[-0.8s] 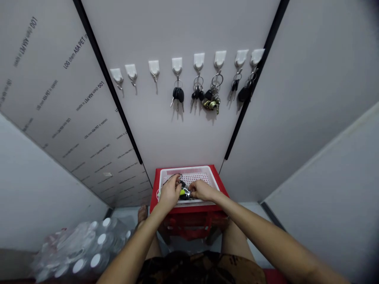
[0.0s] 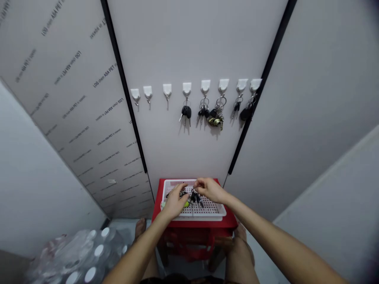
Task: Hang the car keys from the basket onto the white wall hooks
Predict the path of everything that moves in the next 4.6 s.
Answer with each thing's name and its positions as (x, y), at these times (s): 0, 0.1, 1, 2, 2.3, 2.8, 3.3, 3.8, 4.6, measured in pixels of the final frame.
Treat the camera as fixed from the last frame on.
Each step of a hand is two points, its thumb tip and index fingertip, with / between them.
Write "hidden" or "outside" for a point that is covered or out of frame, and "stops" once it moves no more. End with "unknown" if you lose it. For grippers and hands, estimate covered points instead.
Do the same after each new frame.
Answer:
keys with silver metal clip: (195, 196) (193, 190) (179, 170) (169, 118) (170, 124) stops
small bunch of black keys: (185, 195) (185, 195) (185, 195) (185, 195) (185, 195) (185, 195) (181, 192) (192, 182) (151, 112)
left hand: (187, 195)/(189, 186) (193, 193)/(193, 182) (181, 167)/(181, 167) (165, 101)/(168, 106) (166, 109)/(169, 115) (163, 164)/(167, 160) (172, 198)/(174, 193) (174, 186)/(177, 181) (148, 105)/(149, 114)
right hand: (198, 190)/(194, 190) (197, 185)/(194, 184) (185, 177)/(183, 170) (168, 94)/(164, 92) (167, 100)/(164, 98) (192, 192)/(188, 192) (181, 195)/(180, 195) (193, 178)/(192, 182) (151, 115)/(144, 104)

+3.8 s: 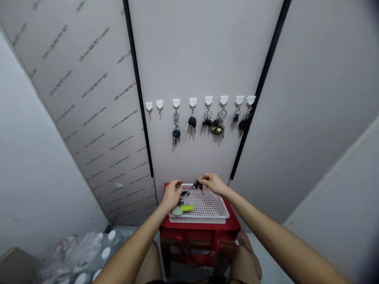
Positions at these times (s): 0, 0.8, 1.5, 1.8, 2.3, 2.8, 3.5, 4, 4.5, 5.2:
small bunch of black keys: (197, 185) (163, 121) stops
black strap keychain with green charms: (182, 207) (182, 207) (182, 207) (182, 207) (182, 207) (180, 206) (163, 168) (149, 149) (148, 154) (152, 151)
left hand: (181, 188)/(184, 184) (162, 117)/(163, 124) (160, 130)/(160, 134) (166, 174)/(168, 173) (175, 202)/(179, 199) (175, 200)/(177, 195) (167, 143)/(170, 148) (149, 119)/(150, 128) unknown
right hand: (199, 180)/(198, 184) (165, 124)/(159, 116) (169, 136)/(165, 129) (184, 185)/(179, 186) (188, 199)/(189, 206) (184, 192)/(181, 192) (161, 133)/(159, 131) (148, 110)/(146, 110) (151, 119)/(147, 118) (189, 177)/(187, 180)

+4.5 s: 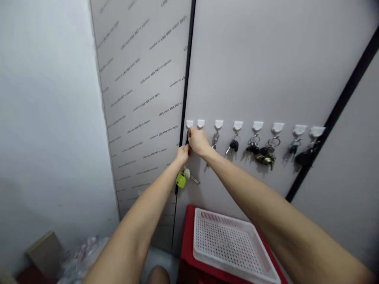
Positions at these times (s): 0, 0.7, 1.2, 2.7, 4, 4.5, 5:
keys with silver metal clip: (214, 145) (214, 145) (214, 145) (224, 141) (256, 251) (269, 266) (269, 266)
small bunch of black keys: (199, 140) (199, 140) (199, 140) (199, 140) (238, 216) hidden hidden
black strap keychain with green charms: (184, 172) (188, 170) (188, 170) (195, 153) (226, 233) (218, 241) (220, 227)
right hand: (192, 137)/(187, 135) (224, 208)/(222, 211) (247, 166)/(265, 138) (222, 130)/(222, 124) (250, 236)/(240, 231) (262, 179)/(254, 174) (266, 145)/(262, 143)

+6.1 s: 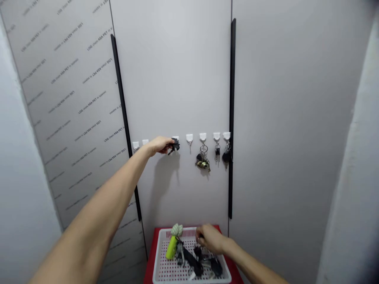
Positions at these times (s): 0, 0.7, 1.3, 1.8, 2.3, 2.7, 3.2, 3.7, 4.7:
black-headed keys on a small ring: (175, 145) (175, 181) (186, 253) hidden hidden hidden hidden hidden hidden
black keys on linked rings: (199, 250) (199, 261) (199, 261) hidden hidden hidden hidden hidden hidden
key bunch with gold ornament: (203, 162) (202, 160) (200, 204) (208, 259) stops
small black key set: (217, 151) (217, 151) (217, 151) (217, 151) (219, 147) (211, 145) (192, 238) hidden hidden
keys with large black fob: (227, 156) (227, 156) (227, 156) (227, 156) (230, 149) (217, 150) (197, 245) hidden hidden
left hand: (174, 143)/(172, 147) (174, 181)/(173, 188) (184, 255)/(184, 258) (194, 209)/(194, 208) (223, 147)/(222, 149) (218, 150)/(216, 154) (195, 242)/(198, 244) (192, 204)/(192, 224) (180, 201)/(182, 220)
right hand: (203, 240)/(198, 244) (203, 158)/(207, 153) (199, 199)/(199, 202) (224, 171)/(225, 167) (232, 145)/(231, 147) (223, 147)/(221, 149) (202, 245)/(200, 243) (201, 202)/(207, 220) (188, 199)/(192, 220)

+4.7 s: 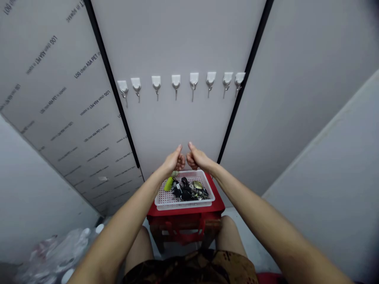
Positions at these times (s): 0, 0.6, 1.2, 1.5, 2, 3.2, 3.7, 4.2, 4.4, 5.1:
black strap keychain with green charms: (171, 181) (171, 181) (171, 181) (171, 181) (171, 181) (171, 181) (171, 181) (171, 175) (169, 174) (167, 177)
small black key set: hidden hidden hidden hidden (187, 176) (237, 101) stops
left hand: (180, 147)/(182, 163) (179, 191)/(181, 186) (177, 189)/(178, 187) (173, 181)/(174, 181) (188, 171)/(186, 169) (204, 140)/(204, 134) (176, 187)/(180, 179) (173, 187)/(178, 181) (170, 186)/(176, 180) (166, 186)/(171, 185)
right hand: (189, 145)/(193, 162) (191, 188)/(190, 187) (199, 171)/(198, 174) (196, 178)/(194, 180) (191, 170)/(190, 173) (240, 105)/(237, 103) (191, 185)/(187, 181) (192, 186)/(187, 183) (191, 186)/(187, 184) (183, 183)/(179, 181)

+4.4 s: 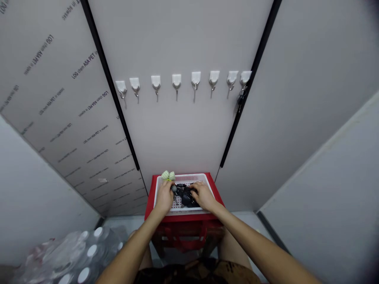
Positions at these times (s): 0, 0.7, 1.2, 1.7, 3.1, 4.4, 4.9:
black strap keychain with green charms: (169, 178) (167, 182) (166, 183) (180, 188) (214, 148) (220, 140) (218, 137)
left hand: (169, 192)/(176, 184) (165, 192)/(171, 191) (160, 187)/(164, 185) (174, 181)/(176, 178) (222, 131)/(217, 140) (226, 124)/(226, 126) (190, 159)/(193, 154)
right hand: (192, 192)/(188, 189) (183, 188)/(179, 186) (178, 179)/(177, 183) (181, 169)/(182, 173) (221, 116)/(224, 109) (229, 106)/(231, 100) (219, 139)/(217, 130)

